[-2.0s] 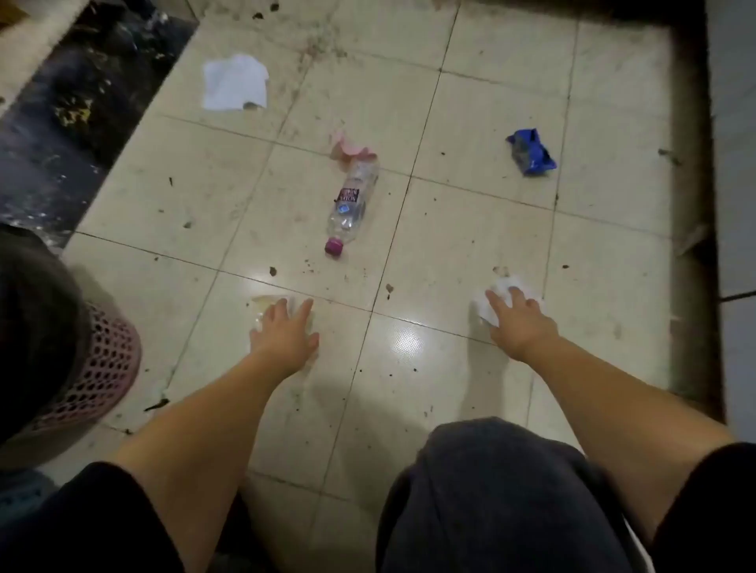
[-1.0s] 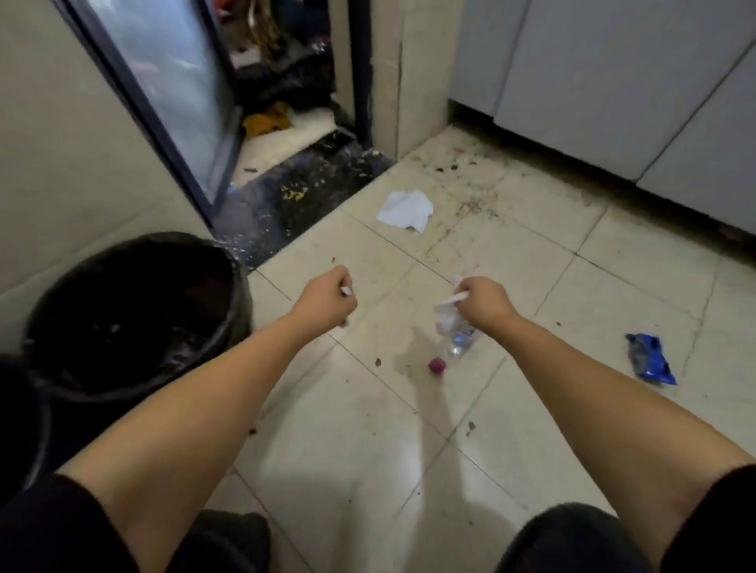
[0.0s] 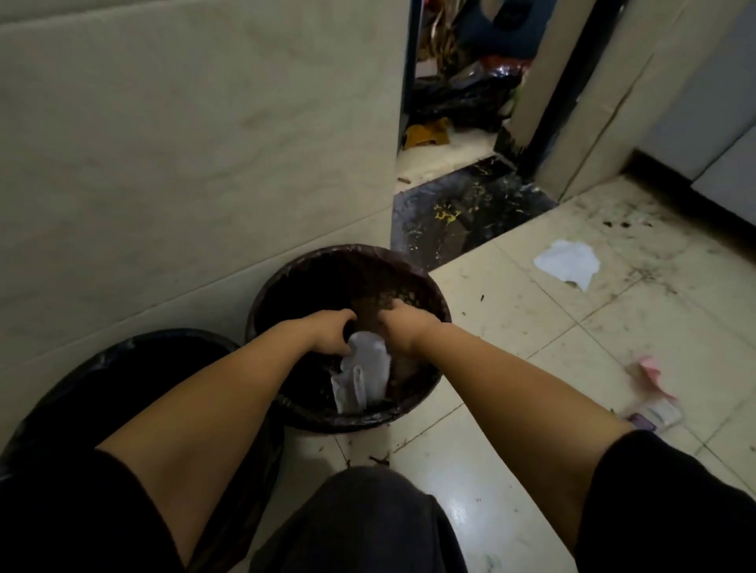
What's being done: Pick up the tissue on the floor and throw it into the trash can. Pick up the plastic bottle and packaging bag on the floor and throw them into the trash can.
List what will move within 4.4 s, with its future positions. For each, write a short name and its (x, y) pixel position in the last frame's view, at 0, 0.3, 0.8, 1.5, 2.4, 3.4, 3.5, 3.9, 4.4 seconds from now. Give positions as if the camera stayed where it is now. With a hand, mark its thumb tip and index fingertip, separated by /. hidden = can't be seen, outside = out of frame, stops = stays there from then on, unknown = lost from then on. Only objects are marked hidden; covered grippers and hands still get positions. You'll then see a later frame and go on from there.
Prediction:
clear plastic bottle with purple cap: (650, 417) (650, 417) (650, 417) (642, 423) (563, 282) (203, 439) (209, 442) (205, 466) (205, 466)
blue packaging bag: outside outside outside outside (657, 277) (349, 361) (353, 362) (384, 362) (384, 362)
left hand: (350, 353)/(353, 319) (465, 235)/(471, 205) (728, 401)/(730, 374) (643, 446)/(638, 398) (567, 318)/(554, 244) (211, 469)/(166, 428) (219, 471)/(169, 430) (216, 352)/(170, 320) (592, 295)/(580, 251)
right hand: (387, 340)/(381, 320) (513, 231)/(508, 224) outside outside (669, 288)/(660, 268) (351, 369)/(355, 340) (350, 371)/(356, 340) (379, 274)/(383, 251) (698, 306)/(689, 298)

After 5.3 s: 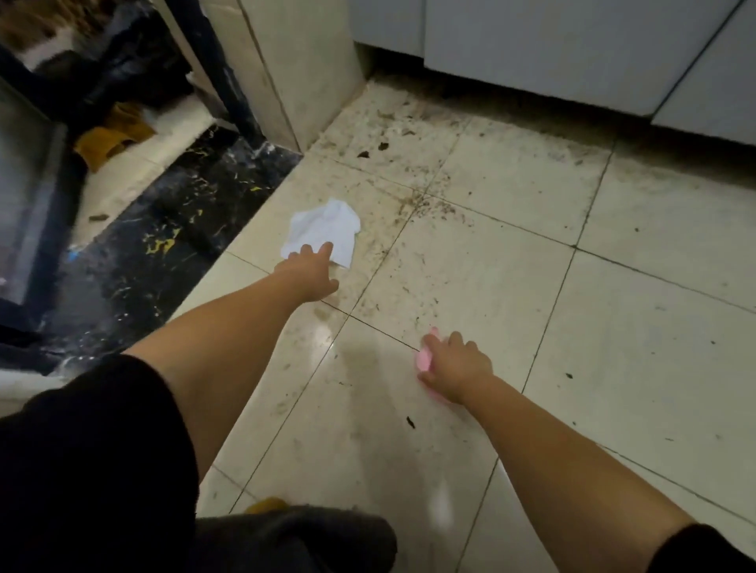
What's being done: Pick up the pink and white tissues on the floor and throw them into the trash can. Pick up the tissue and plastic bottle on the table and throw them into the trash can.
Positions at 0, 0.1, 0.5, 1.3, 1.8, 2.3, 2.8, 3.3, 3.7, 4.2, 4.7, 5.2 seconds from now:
torn white tissue: (323, 232) (323, 232) (323, 230) (163, 294) outside outside outside stops
pink tissue: (426, 357) (437, 353) (443, 348) (298, 281) outside outside (15, 550) stops
left hand: (336, 281)/(325, 244) (343, 269)/(333, 235) (335, 258)/(333, 241) (131, 312)/(148, 309) outside outside unknown
right hand: (419, 371)/(427, 339) (430, 369)/(436, 344) (439, 360)/(443, 350) (297, 274)/(300, 274) outside outside unknown

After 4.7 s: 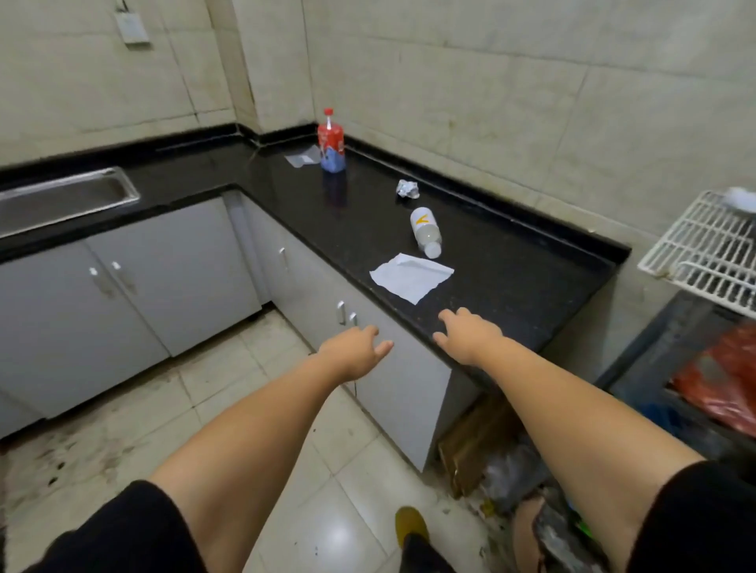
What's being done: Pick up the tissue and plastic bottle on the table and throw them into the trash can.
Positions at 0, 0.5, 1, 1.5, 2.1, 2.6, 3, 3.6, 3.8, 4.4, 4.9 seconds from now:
large white tissue: (411, 276) (411, 276) (411, 288) (237, 364) outside outside outside outside stops
white-label bottle with orange V: (425, 230) (425, 230) (414, 224) (263, 269) outside outside outside outside outside outside outside
left hand: (390, 340)/(372, 330) (424, 275)/(411, 261) (405, 280)/(406, 277) (216, 371)/(221, 364) outside outside outside outside outside outside outside
right hand: (436, 332)/(443, 319) (435, 249)/(436, 235) (421, 253)/(421, 225) (298, 290)/(276, 265) outside outside outside outside outside outside outside

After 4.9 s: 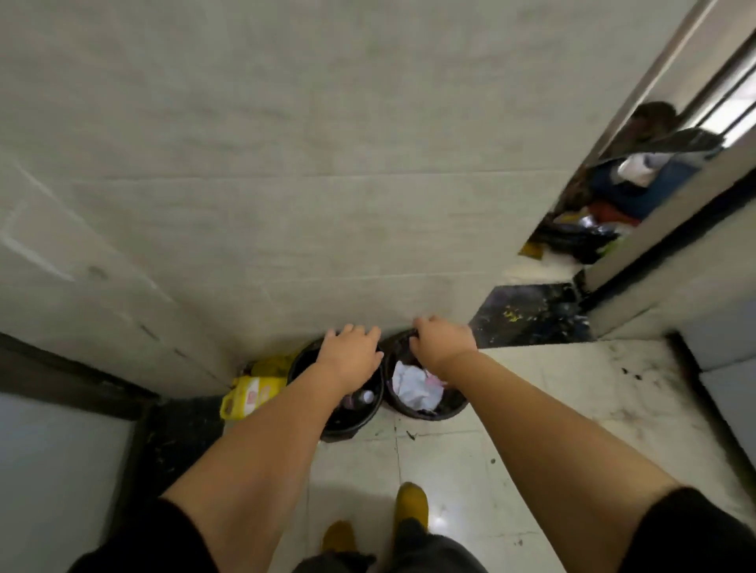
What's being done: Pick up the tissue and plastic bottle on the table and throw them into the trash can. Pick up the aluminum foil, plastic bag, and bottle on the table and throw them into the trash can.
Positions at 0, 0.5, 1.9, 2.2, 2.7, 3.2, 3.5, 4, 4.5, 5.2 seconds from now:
left hand: (380, 349)/(373, 328) (652, 473)/(654, 433) unknown
right hand: (414, 332)/(419, 326) outside unknown

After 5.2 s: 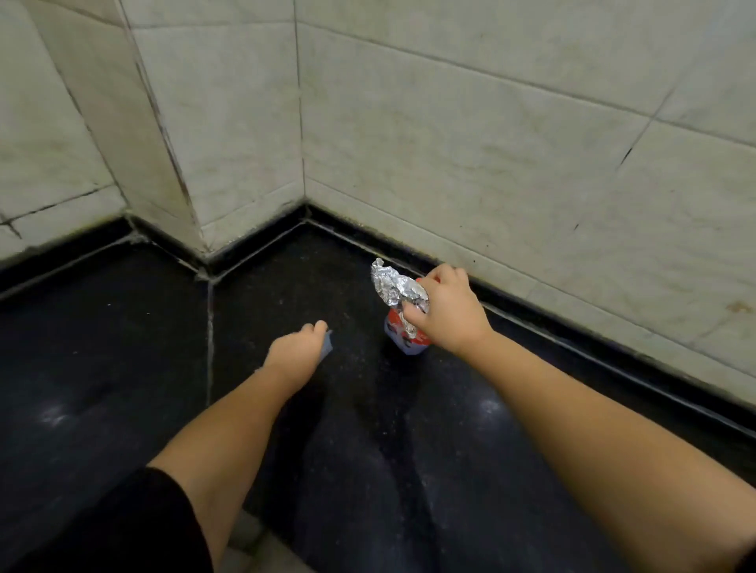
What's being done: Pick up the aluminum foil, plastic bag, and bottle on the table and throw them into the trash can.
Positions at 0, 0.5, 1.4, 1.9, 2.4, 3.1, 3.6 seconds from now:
crumpled aluminum foil: (398, 287) (249, 497) hidden hidden hidden hidden hidden
clear plastic bag with white label: (321, 346) outside hidden hidden hidden hidden hidden
red and blue drink bottle: (409, 326) (273, 516) hidden hidden hidden hidden hidden
left hand: (313, 355)/(316, 333) outside unknown
right hand: (405, 301)/(417, 297) (274, 512)/(277, 484) unknown

